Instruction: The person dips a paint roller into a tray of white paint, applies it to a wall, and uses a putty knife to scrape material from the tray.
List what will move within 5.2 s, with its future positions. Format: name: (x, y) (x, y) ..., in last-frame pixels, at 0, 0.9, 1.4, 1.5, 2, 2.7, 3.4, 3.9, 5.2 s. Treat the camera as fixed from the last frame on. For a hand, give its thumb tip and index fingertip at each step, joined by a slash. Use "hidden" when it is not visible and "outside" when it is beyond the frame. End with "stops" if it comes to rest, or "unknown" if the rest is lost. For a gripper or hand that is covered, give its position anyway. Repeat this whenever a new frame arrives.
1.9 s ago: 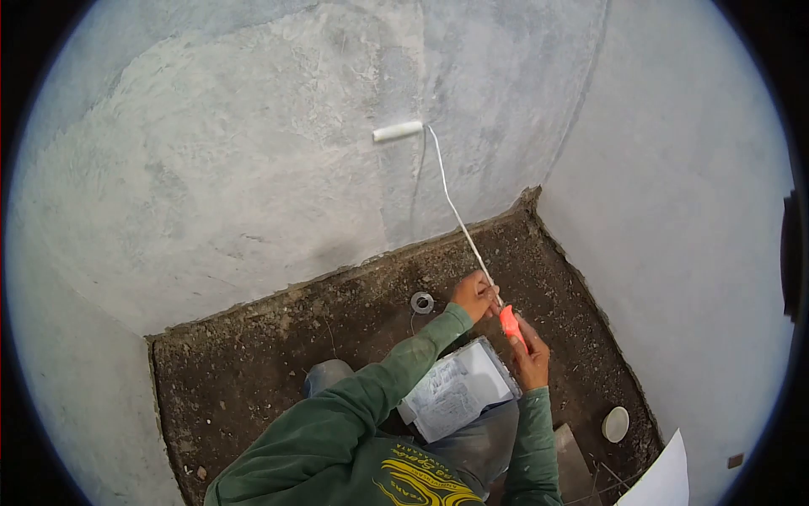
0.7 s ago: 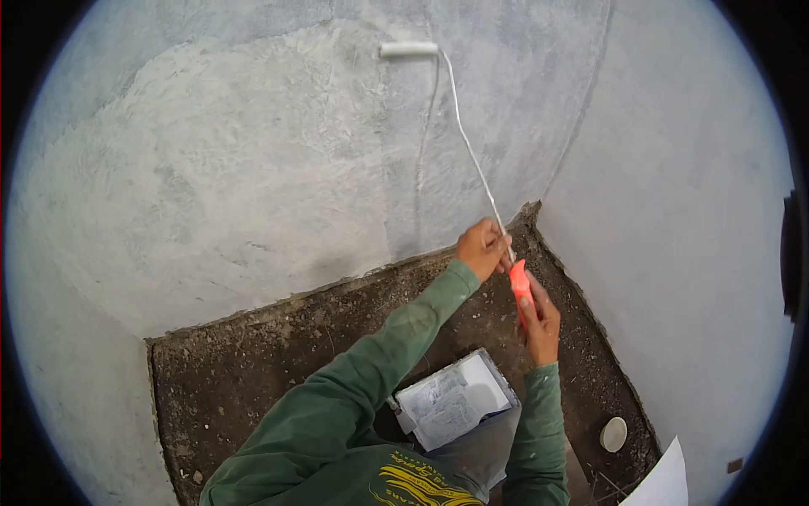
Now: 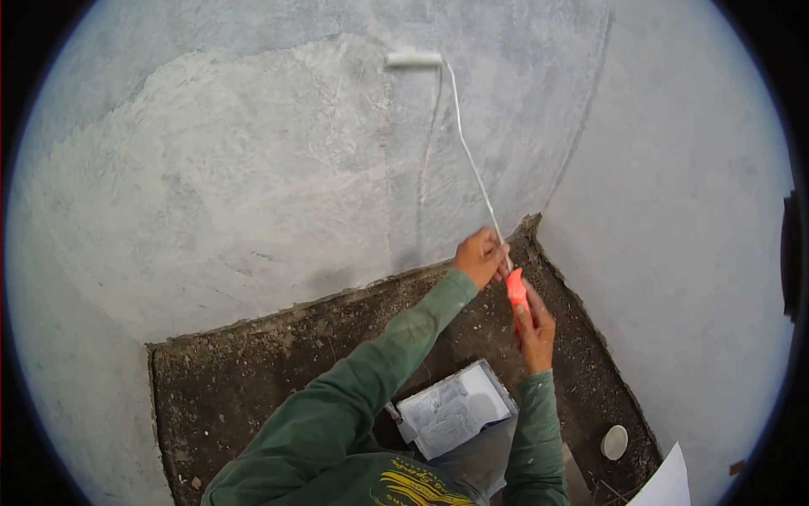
paint roller with orange handle: (482, 185) (465, 224) (450, 291) (449, 307) (453, 311) (467, 287) (483, 246) (461, 300) (467, 273)
left hand: (506, 246)/(501, 248) (492, 291)/(490, 293) (481, 342)/(478, 344) (480, 350)/(478, 352) (485, 346)/(486, 347) (499, 319)/(502, 325) (517, 295)/(518, 301) (492, 334)/(493, 338) (500, 314)/(500, 319)
right hand: (520, 305)/(528, 282) (506, 342)/(512, 324) (496, 382)/(501, 367) (497, 389)/(502, 374) (498, 373)/(504, 361) (523, 358)/(526, 344) (547, 349)/(551, 333) (513, 373)/(517, 359) (528, 360)/(533, 341)

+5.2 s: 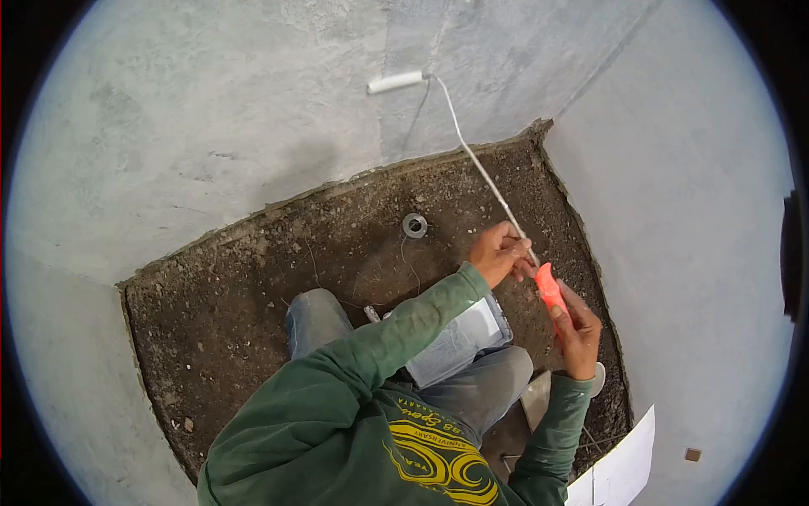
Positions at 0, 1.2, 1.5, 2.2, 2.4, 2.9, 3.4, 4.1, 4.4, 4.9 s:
paint roller with orange handle: (490, 182) (492, 187) (465, 199) (465, 199) (466, 200) (461, 199) (457, 200) (444, 202) stops
paint tray with white paint: (460, 339) (460, 339) (460, 339) (460, 339) (460, 339) (463, 315) (470, 310) (489, 265) (488, 266) (494, 256)
left hand: (526, 242)/(524, 246) (472, 240)/(476, 239) (446, 248)/(450, 248) (443, 255)/(446, 256) (443, 257)/(445, 257) (434, 261)/(436, 262) (431, 259)/(434, 260) (421, 259)/(424, 260) (416, 265)/(420, 266) (409, 263)/(414, 264)
right hand: (555, 308)/(562, 284) (487, 394)/(486, 391) (467, 398)/(464, 395) (469, 387)/(464, 385) (468, 381)/(461, 379) (466, 369)/(458, 367) (456, 354)/(445, 354) (470, 305)/(469, 306) (464, 309)/(465, 314) (470, 310)/(484, 315)

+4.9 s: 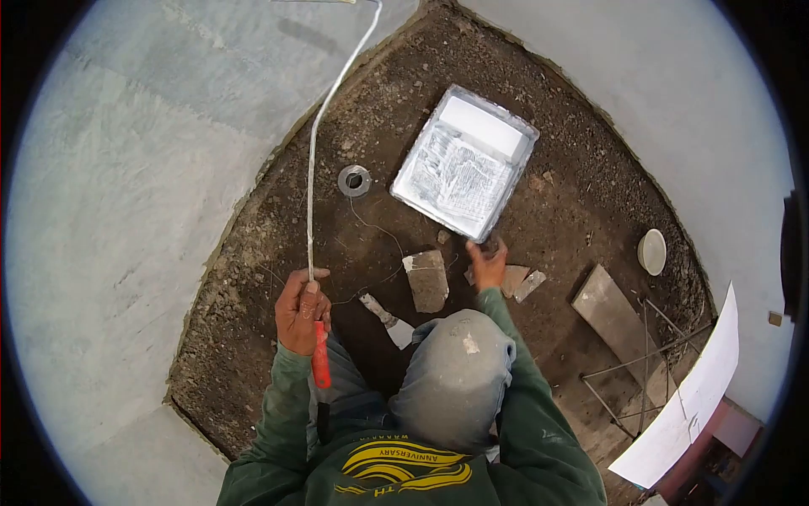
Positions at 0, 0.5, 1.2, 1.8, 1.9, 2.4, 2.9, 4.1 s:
paint roller with orange handle: (311, 171) (323, 179) (304, 184) (305, 182) (307, 184) (309, 188) (316, 187) (366, 174)
paint-stained putty knife: (388, 320) (388, 320) (388, 320) (387, 300) (400, 293) (518, 314) (560, 312) (628, 343)
broken grey brick piece: (426, 281) (417, 269) (520, 325) stops
left hand: (311, 282)/(324, 273) (315, 288)/(328, 279) (290, 297)/(305, 287) (287, 320)/(301, 310) (290, 318)/(304, 308) (299, 302)/(313, 295) (309, 300)/(322, 290) (342, 289)/(355, 281)
right hand: (465, 248)/(489, 240) (423, 304)/(420, 263) (408, 321)/(404, 300) (395, 311)/(391, 288) (412, 309)/(409, 283) (509, 324)/(519, 318) (573, 337)/(577, 325) (608, 352)/(611, 357)

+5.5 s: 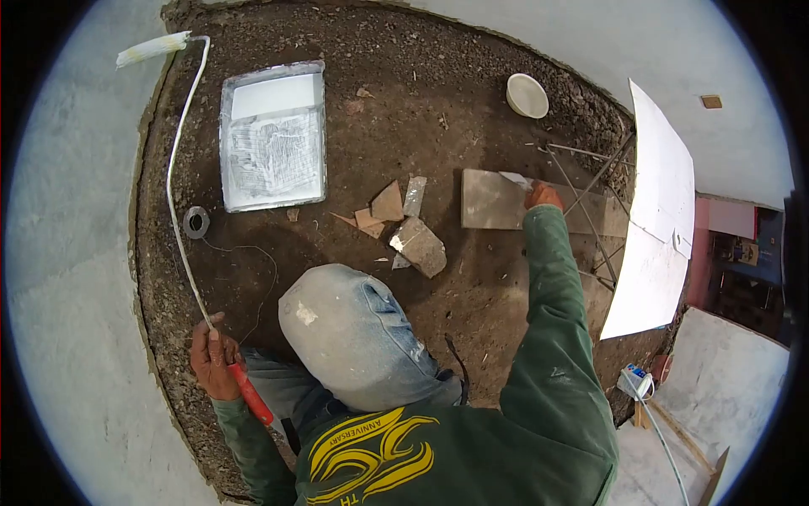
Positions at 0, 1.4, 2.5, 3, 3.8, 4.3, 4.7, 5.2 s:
paint-stained putty knife: (523, 183) (521, 213) (457, 221) (503, 202) (511, 211) (526, 206) (530, 224) (521, 227)
right hand: (530, 192)/(535, 185) (533, 222)/(525, 226) (451, 264)/(454, 283) (508, 224)/(497, 227) (521, 234)/(519, 217) (531, 229)/(531, 211) (533, 245)/(536, 228) (531, 239)/(519, 241)

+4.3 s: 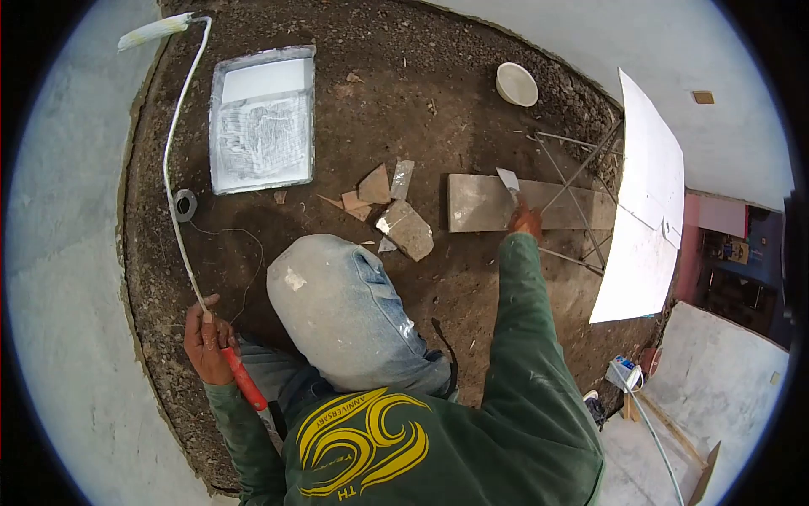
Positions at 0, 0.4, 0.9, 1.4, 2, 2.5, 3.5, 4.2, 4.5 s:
paint roller with orange handle: (171, 205) (166, 207) (167, 206) (118, 158) (90, 210) (100, 263) (110, 249) (127, 237) (131, 259)
paint-stained putty knife: (514, 191) (518, 208) (509, 212) (432, 141) (470, 114) (530, 100) (519, 96) (537, 100) (555, 94)
left hand: (205, 313)/(213, 297) (203, 317)/(210, 301) (203, 318)/(211, 303) (167, 279)/(173, 262) (153, 323)/(155, 307) (171, 375)/(174, 365) (185, 373)/(170, 360) (191, 353)/(195, 345) (193, 357)/(197, 349)
right hand: (519, 214)/(519, 196) (521, 230)/(524, 213) (519, 224)/(507, 226) (474, 187)/(445, 166) (500, 133)/(498, 134) (533, 105)/(541, 104) (526, 104)/(532, 99) (556, 106)/(558, 105) (557, 111)/(556, 111)

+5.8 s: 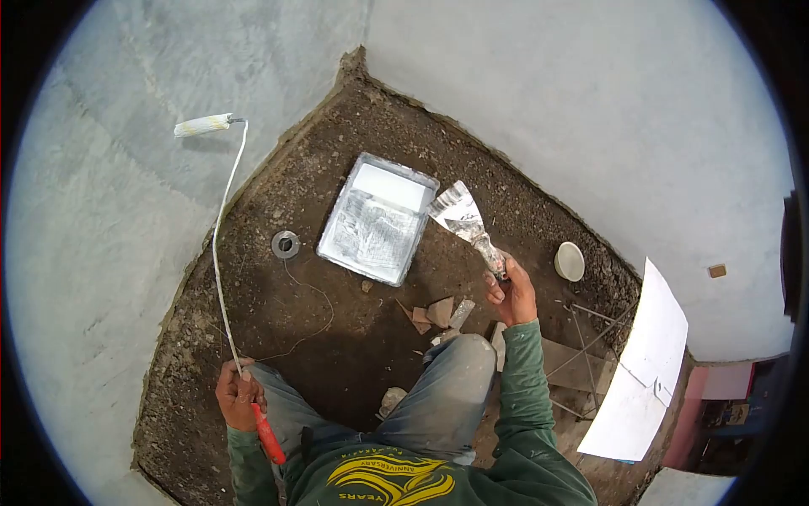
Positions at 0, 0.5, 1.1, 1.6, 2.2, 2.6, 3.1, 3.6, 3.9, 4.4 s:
paint roller with orange handle: (216, 268) (207, 279) (200, 298) (212, 293) (250, 236) (276, 204) (458, 201) (484, 268) (553, 278) (549, 368)
paint-stained putty knife: (473, 230) (393, 269) (383, 273) (390, 267) stops
left hand: (244, 372)/(248, 364) (240, 376)/(242, 367) (235, 393)/(238, 384) (242, 391)/(243, 381) (262, 362)/(278, 352) (301, 332)/(306, 310) (69, 269)/(45, 245) (62, 270)/(34, 253) (60, 257)/(34, 246) (64, 247)/(33, 244)
right hand: (514, 260)/(493, 251) (410, 286)/(416, 270) (375, 299)/(387, 296) (383, 290)/(383, 291) (282, 373)/(267, 354) (311, 408)/(293, 367) (437, 303)/(441, 303) (455, 377)/(458, 373) (513, 388)/(511, 386) (479, 454)/(481, 451)

